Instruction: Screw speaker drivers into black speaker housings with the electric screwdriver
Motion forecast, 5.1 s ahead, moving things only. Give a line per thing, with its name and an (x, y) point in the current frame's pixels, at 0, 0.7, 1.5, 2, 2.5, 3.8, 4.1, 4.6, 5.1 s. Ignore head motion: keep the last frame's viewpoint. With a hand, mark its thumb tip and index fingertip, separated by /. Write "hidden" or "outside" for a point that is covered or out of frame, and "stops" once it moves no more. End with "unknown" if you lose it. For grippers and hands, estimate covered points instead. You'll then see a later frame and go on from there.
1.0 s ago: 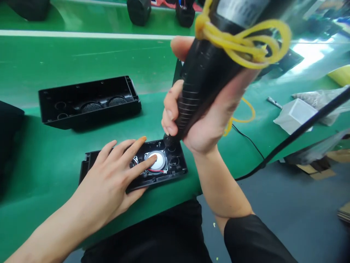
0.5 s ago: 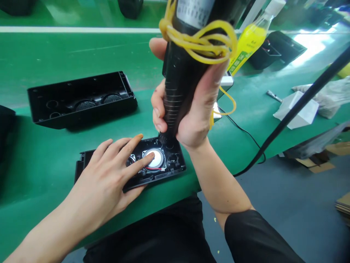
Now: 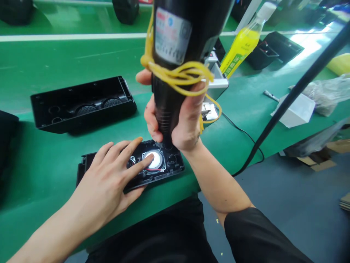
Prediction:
black electric screwdriver: (178, 66) (167, 71) hidden hidden hidden (91, 84) hidden hidden hidden
black speaker housing with two drivers: (133, 167) (132, 168) (134, 169) (141, 166) (142, 167) (140, 169) (138, 171) (149, 168) (143, 170)
left hand: (141, 177)/(152, 158) (143, 180)/(153, 158) (137, 185)/(148, 166) (137, 189)/(149, 165) (138, 191)/(148, 164) (138, 192)/(149, 164) (139, 185)/(148, 166) (152, 184)/(161, 165) (129, 197)/(134, 171)
right hand: (177, 60)/(158, 116) (188, 79)/(144, 120) unknown

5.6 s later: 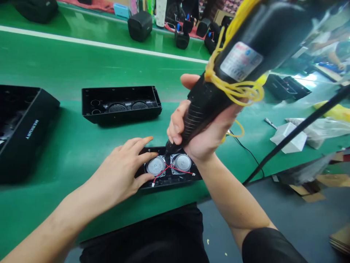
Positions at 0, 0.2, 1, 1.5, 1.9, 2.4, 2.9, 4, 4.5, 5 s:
black electric screwdriver: (224, 84) (211, 86) (185, 90) (180, 105) outside (324, 69) outside (142, 88) (143, 97) (131, 104)
left hand: (150, 172)/(156, 156) (153, 173)/(156, 157) (150, 170)/(156, 157) (148, 169)/(156, 158) (151, 169)/(155, 152) (145, 185)/(153, 164) (140, 181)/(152, 166) (144, 184)/(153, 166) (144, 182)/(153, 164) (140, 181)/(151, 166)
right hand: (252, 87)/(185, 80) (226, 93)/(176, 84) (198, 110)/(164, 131) (191, 115)/(165, 139) outside/(272, 52) outside/(282, 68) unknown

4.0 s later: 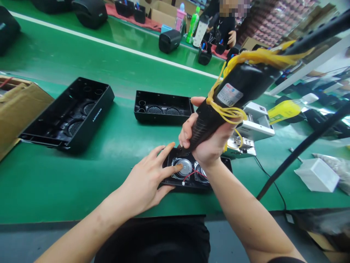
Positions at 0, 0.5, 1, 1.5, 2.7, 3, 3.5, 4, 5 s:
black electric screwdriver: (221, 106) (214, 111) (204, 114) outside outside outside (341, 175) (313, 176) (324, 198)
left hand: (171, 182)/(182, 167) (172, 180)/(183, 166) (169, 178)/(181, 167) (179, 183)/(198, 159) (199, 184)/(204, 184) (197, 186)/(211, 177) (195, 188)/(208, 177) (197, 188)/(209, 181) (202, 188)/(209, 181)
right hand: (238, 112)/(193, 102) (217, 118)/(186, 114) (217, 126)/(182, 134) outside unknown

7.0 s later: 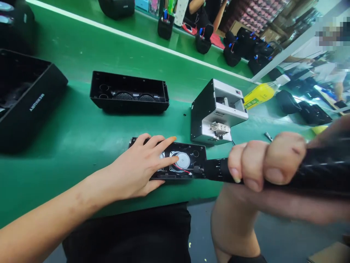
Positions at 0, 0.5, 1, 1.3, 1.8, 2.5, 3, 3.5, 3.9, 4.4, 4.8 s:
black electric screwdriver: (306, 168) (247, 162) (235, 171) (238, 189) (246, 196) (342, 98) outside (300, 144) (243, 161) (234, 157) (226, 182)
left hand: (161, 179)/(176, 160) (163, 178)/(176, 161) (164, 178)/(176, 161) (166, 178)/(175, 162) (165, 178)/(176, 161) (163, 176)/(177, 161) (160, 178)/(175, 158) (151, 175)/(163, 159) (151, 175)/(162, 160) (152, 175)/(163, 160) (154, 177)/(162, 160)

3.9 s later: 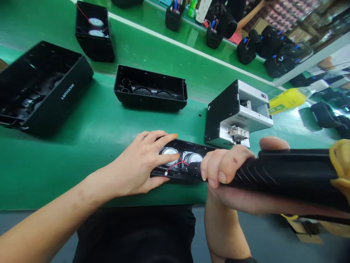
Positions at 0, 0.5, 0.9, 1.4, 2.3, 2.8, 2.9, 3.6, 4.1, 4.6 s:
black electric screwdriver: (295, 174) (282, 168) (279, 195) (298, 191) outside outside hidden (254, 132) (229, 134) hidden
black speaker housing with two drivers: (182, 161) (181, 160) (183, 161) (182, 161) (180, 163) (182, 162) (182, 161) (174, 161) (172, 159) (170, 160)
left hand: (165, 172)/(177, 159) (167, 172)/(178, 159) (168, 174)/(177, 159) (167, 173)/(178, 161) (165, 168)/(178, 158) (146, 174)/(168, 154) (149, 177)/(168, 155) (158, 179)/(169, 159) (158, 179)/(169, 159) (159, 183)/(167, 162)
right hand: outside/(276, 143) (319, 187)/(253, 141) (252, 181)/(233, 167) (258, 182)/(245, 157) outside/(340, 107) unknown

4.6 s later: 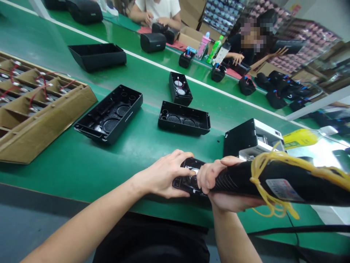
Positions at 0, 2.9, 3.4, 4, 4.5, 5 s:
black speaker housing with two drivers: (196, 178) (158, 71) stops
empty black speaker housing: (99, 56) (122, 66) (141, 54) (170, 156) (163, 158) (163, 158)
round speaker driver with red wire: hidden hidden hidden hidden (44, 99) outside
left hand: (188, 198)/(195, 180) (128, 66)/(120, 60) (122, 61)/(118, 58) (148, 173)/(142, 173) (37, 110)/(31, 104) outside

